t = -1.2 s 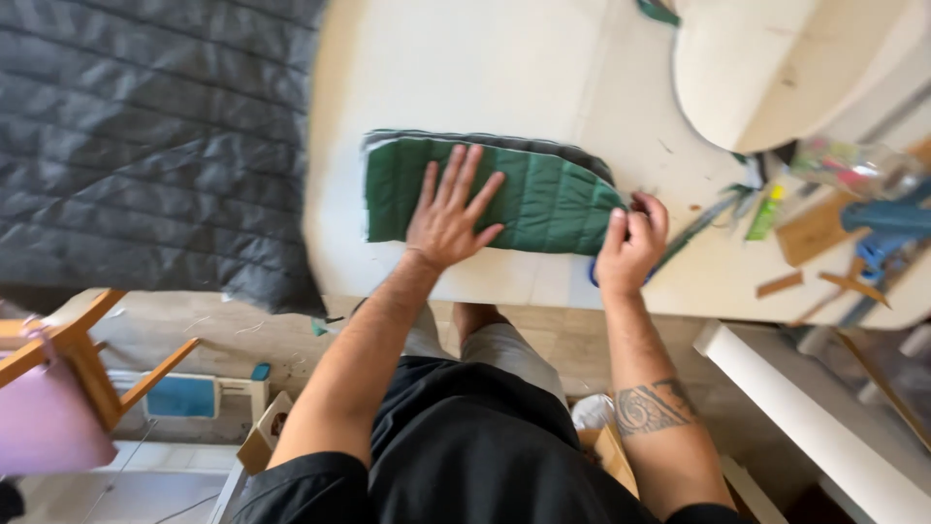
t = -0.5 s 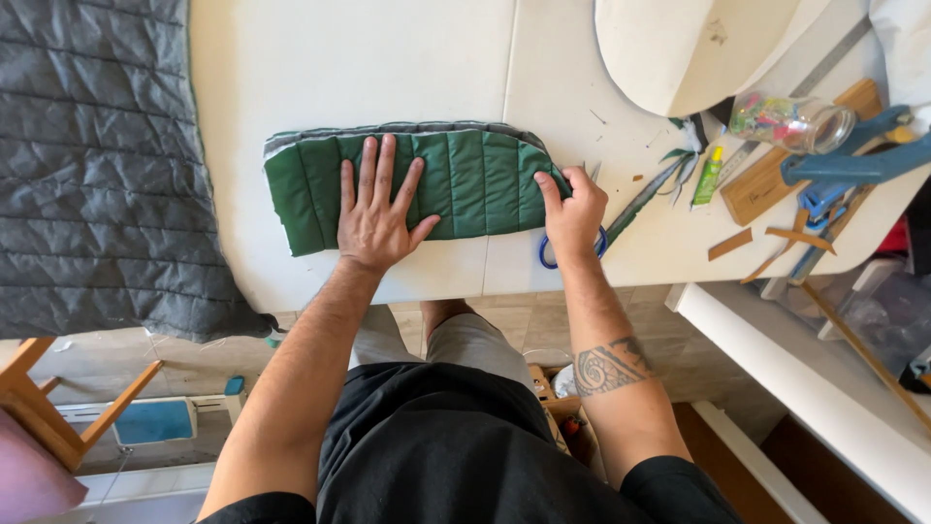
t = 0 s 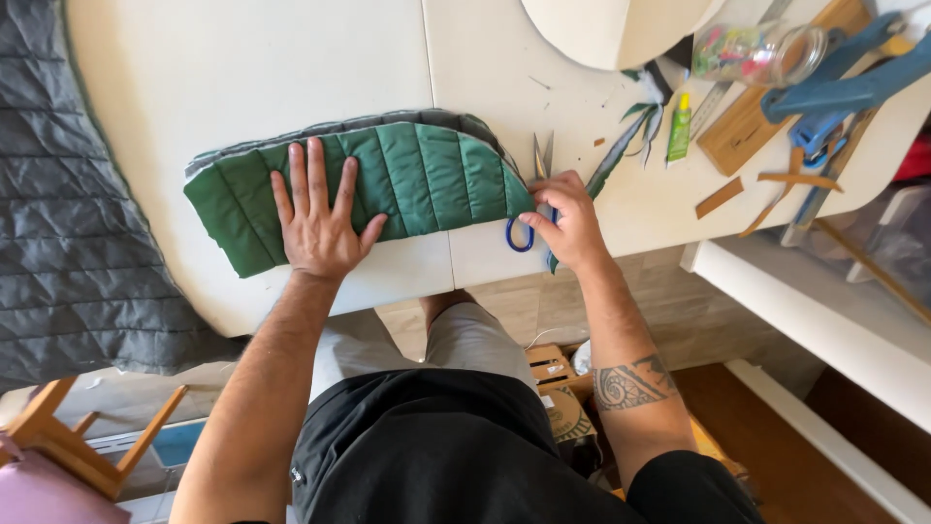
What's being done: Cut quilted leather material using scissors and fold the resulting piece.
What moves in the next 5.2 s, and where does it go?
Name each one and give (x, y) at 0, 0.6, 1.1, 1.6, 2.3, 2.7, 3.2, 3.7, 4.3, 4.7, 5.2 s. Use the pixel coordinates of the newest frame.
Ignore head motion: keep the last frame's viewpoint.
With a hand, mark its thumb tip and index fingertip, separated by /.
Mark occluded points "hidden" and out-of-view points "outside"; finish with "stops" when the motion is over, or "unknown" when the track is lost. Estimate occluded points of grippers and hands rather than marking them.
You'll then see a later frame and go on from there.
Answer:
green quilted fabric piece: (361, 186) (348, 208) (350, 202) (340, 201) (332, 199) (325, 193) (320, 197) (314, 196) (316, 190) (310, 189) (275, 168)
left hand: (391, 212)/(354, 156) (372, 238)/(342, 175) (371, 236)/(341, 175) (365, 232)/(339, 174) (361, 232)/(337, 175) (347, 240)/(320, 169) (278, 234)/(283, 166) (179, 180)/(153, 177) (192, 174)/(153, 149) (222, 180)/(180, 160) (188, 169)/(171, 150)
right hand: (521, 213)/(534, 206) (487, 249)/(501, 250) (495, 241)/(502, 248) (400, 256)/(417, 199) (386, 227)/(407, 162) (381, 228)/(408, 156) (379, 227)/(406, 156) (377, 226)/(406, 155) (375, 222)/(404, 157) (336, 207)/(356, 174) (197, 149)/(194, 140)

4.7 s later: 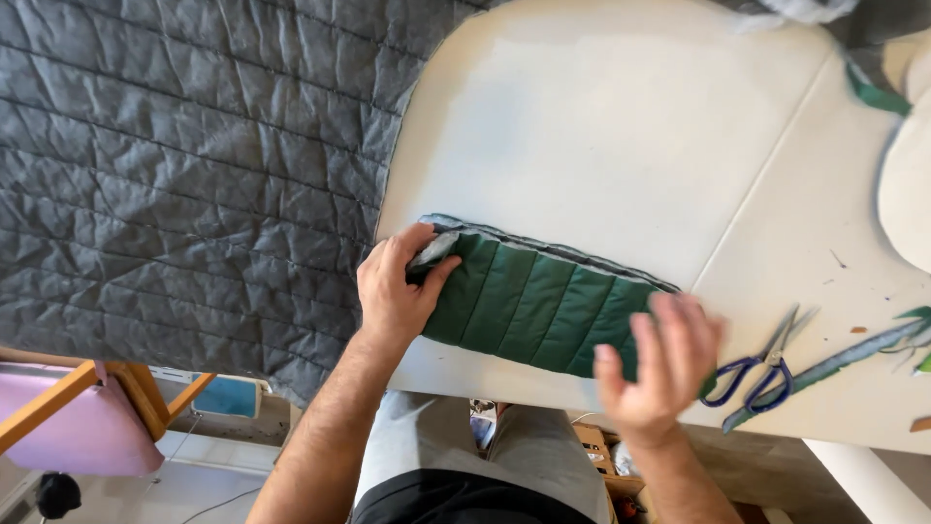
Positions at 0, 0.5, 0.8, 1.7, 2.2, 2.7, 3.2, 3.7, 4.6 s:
green quilted fabric piece: (550, 303) (551, 291) (546, 288) (562, 303) (564, 302) (580, 310) (580, 309) (600, 308) (681, 281)
left hand: (456, 258)/(429, 230) (443, 248)/(436, 225) (432, 234)/(430, 220) (491, 283)/(459, 224) (512, 288)/(461, 223) (523, 295)/(477, 236) (521, 287)/(458, 220) (594, 265)/(587, 159) (672, 372)/(722, 342)
right hand: (592, 348)/(623, 317) (464, 235)/(469, 228) (458, 219)/(471, 221) (487, 286)/(496, 265) (525, 334)/(566, 261) (611, 385)/(651, 331) (619, 385)/(676, 326) (565, 426)/(640, 382) (529, 418)/(603, 402)

